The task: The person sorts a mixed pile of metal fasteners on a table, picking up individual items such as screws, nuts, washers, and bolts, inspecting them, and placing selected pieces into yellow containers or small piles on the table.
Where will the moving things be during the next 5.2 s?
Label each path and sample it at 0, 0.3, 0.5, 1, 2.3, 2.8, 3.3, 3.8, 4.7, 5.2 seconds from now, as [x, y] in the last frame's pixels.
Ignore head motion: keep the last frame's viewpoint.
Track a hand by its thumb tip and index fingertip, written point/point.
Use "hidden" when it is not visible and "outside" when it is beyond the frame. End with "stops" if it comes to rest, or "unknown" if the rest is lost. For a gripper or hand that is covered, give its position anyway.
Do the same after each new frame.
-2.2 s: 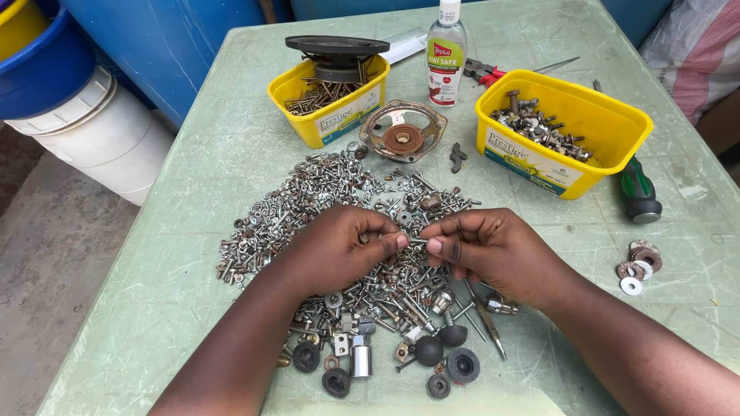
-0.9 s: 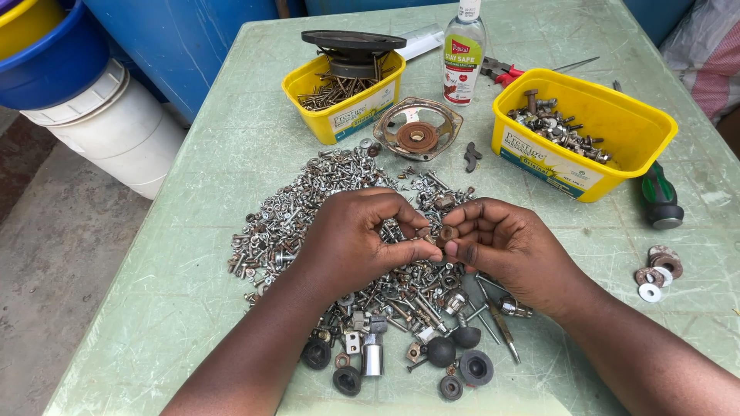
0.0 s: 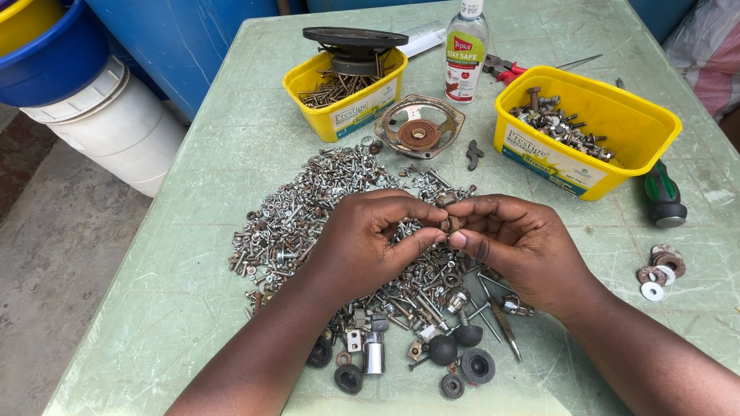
short brass-colored bolt: [445, 225] [448, 231] [449, 230] [441, 219] [411, 231] [417, 226] [424, 221] [431, 216] [450, 218] [452, 218]
brownish hex nut: [456, 223] hidden hidden hidden hidden hidden [594, 204] hidden hidden hidden
left hand: [439, 229]/[445, 218] [441, 226]/[446, 214] [439, 225]/[444, 213] [430, 224]/[432, 210] [413, 238]/[453, 216] [425, 218]/[445, 225] [429, 232]/[425, 229] [430, 229]/[447, 209] [441, 226]/[460, 199] [441, 225]/[459, 200]
right hand: [455, 240]/[450, 210] [466, 225]/[455, 233] [465, 220]/[453, 238] [512, 229]/[502, 214] [536, 238]/[538, 235] [623, 245]/[618, 252] [609, 212]/[598, 212] [539, 211]/[535, 205] [467, 222]/[441, 199] [467, 217]/[448, 208]

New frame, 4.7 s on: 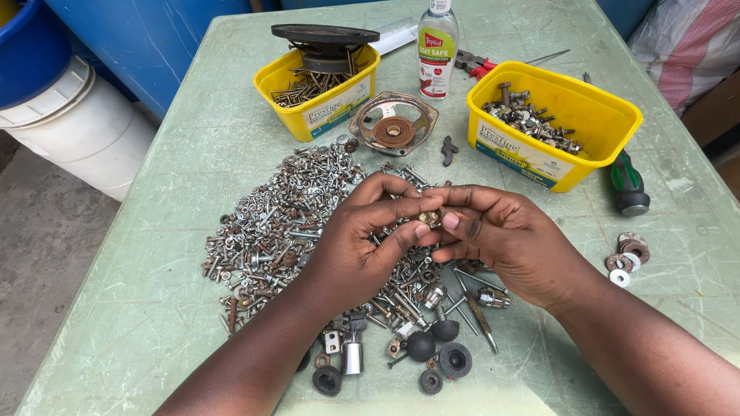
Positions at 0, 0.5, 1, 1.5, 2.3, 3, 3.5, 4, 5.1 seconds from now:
short brass-colored bolt: [429, 217] [431, 217] [429, 221] [431, 225] [432, 233] hidden hidden hidden hidden
left hand: [420, 226]/[438, 198] [420, 225]/[437, 199] [425, 229]/[436, 208] [431, 241]/[432, 214] [430, 242]/[433, 223] [427, 243]/[432, 225] [339, 215]/[330, 218] [326, 231]/[326, 228] [397, 254]/[401, 247]
right hand: [446, 221]/[421, 198] [446, 216]/[427, 207] [445, 216]/[433, 226] [441, 240]/[439, 211] [441, 240]/[433, 222] [595, 114]/[606, 115] [513, 168]/[516, 156] [465, 222]/[463, 208] [425, 251]/[422, 226]

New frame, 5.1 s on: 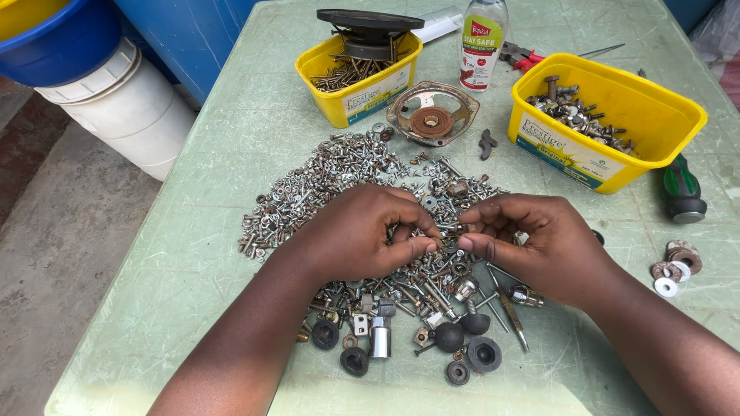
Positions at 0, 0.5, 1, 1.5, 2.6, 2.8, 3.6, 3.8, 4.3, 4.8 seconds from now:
left hand: [434, 250]/[437, 243] [459, 235]/[472, 223] [452, 228]/[462, 216] [342, 206]/[343, 213] [304, 181]/[317, 181] [294, 173]/[305, 170] [243, 194]/[257, 187] [246, 192]/[260, 190] [257, 201]/[265, 196] [256, 195]/[258, 192]
right hand: [461, 249]/[459, 223] [474, 228]/[450, 221] [469, 238]/[449, 222] [479, 218]/[464, 230] [472, 217]/[458, 236] [470, 217]/[457, 236] [466, 221]/[454, 238] [465, 222]/[456, 238] [465, 221]/[451, 236] [463, 223]/[449, 237]

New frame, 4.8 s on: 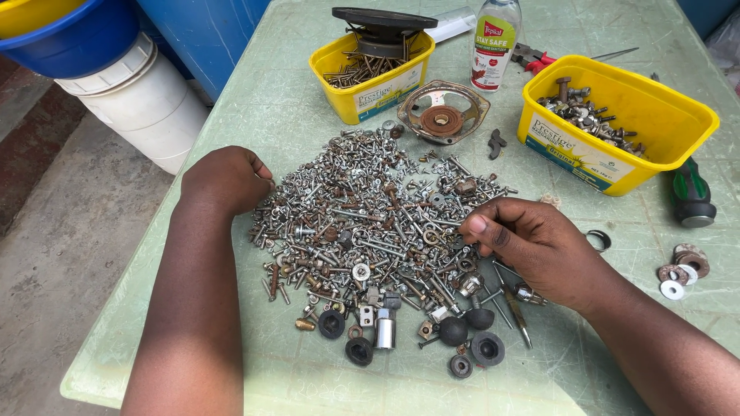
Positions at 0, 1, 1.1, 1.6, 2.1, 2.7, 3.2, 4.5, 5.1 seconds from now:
large rusty nut: hidden hidden hidden [500, 237] [510, 238] [501, 238] [510, 224] [499, 228] [489, 261]
rusty hex nut: hidden hidden hidden hidden hidden [509, 244] [513, 232] [499, 235] [490, 268]
dark steel hex nut: hidden hidden hidden hidden hidden [495, 222] [509, 212] [496, 213] hidden
shiny silver hex nut: hidden hidden hidden hidden hidden hidden [521, 218] [509, 221] [497, 252]
left hand: [267, 189]/[269, 186] [379, 160]/[382, 139] [351, 151]/[356, 140] [362, 124]/[362, 122] [377, 127]/[372, 121] [457, 140]/[452, 112] [254, 190]/[263, 195] [291, 170]/[292, 166] [476, 244]/[492, 215]
right hand: [472, 222]/[458, 236] [463, 265]/[452, 256] [467, 247]/[457, 259] [484, 198]/[457, 229] [487, 199]/[461, 226] [548, 147]/[463, 201] [563, 145]/[483, 189] [512, 184]/[470, 192] [499, 186]/[446, 237]

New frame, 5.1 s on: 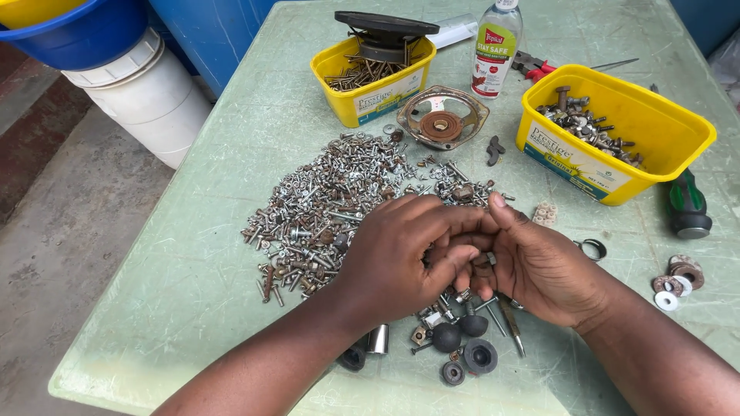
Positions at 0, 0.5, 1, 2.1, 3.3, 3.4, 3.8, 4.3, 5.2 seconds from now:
large rusty nut: [482, 266] hidden hidden hidden [634, 297] stops
rusty hex nut: [482, 273] hidden hidden hidden hidden hidden [622, 306] stops
shiny silver hex nut: [490, 258] [619, 200] hidden [613, 295] [584, 281] [579, 272] [521, 206] [504, 202] [490, 198]
left hand: [470, 249]/[486, 222] [401, 202]/[404, 188] [409, 223]/[416, 209] [411, 228]/[416, 214] [436, 233]/[442, 218] [488, 257]/[494, 245] [511, 209]/[520, 208] [497, 205]/[503, 203] [484, 199]/[492, 197]
right hand: [494, 195]/[442, 242] [629, 128]/[572, 171] [555, 175]/[529, 189] [607, 309]/[586, 299] [579, 295]/[580, 270] [573, 287]/[587, 262] [525, 220]/[520, 187] [599, 131]/[584, 127] [649, 86]/[627, 80]

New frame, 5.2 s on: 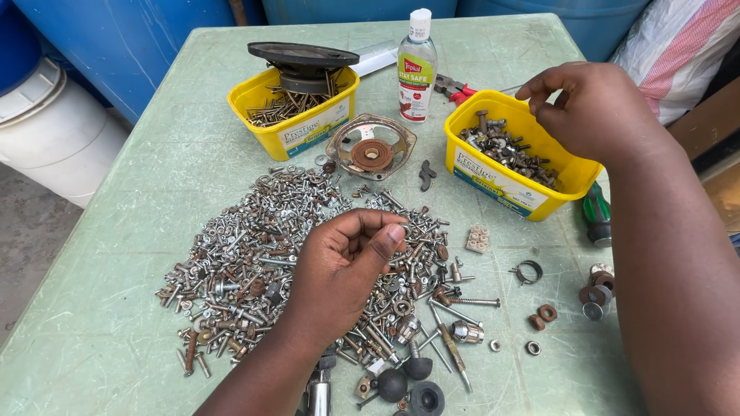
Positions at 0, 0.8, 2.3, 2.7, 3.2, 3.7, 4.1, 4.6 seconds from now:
shiny silver hex nut: [404, 228] [397, 226] [421, 233] [430, 246] hidden hidden hidden [403, 218]
short silver bolt: hidden hidden [482, 193] [438, 244] [435, 241] [543, 148] hidden hidden
left hand: [396, 230]/[407, 226] [391, 230]/[402, 227] [423, 247]/[424, 219] [439, 254]/[436, 236] [416, 229]/[429, 212] [414, 232]/[426, 222] [410, 237]/[416, 216] [397, 224]/[407, 204]
right hand: [540, 106]/[522, 100] [528, 161]/[515, 157] [475, 212]/[483, 181] [436, 262]/[425, 225] [440, 256]/[435, 235] [554, 153]/[551, 143] [504, 158]/[485, 141] [506, 162]/[514, 145]

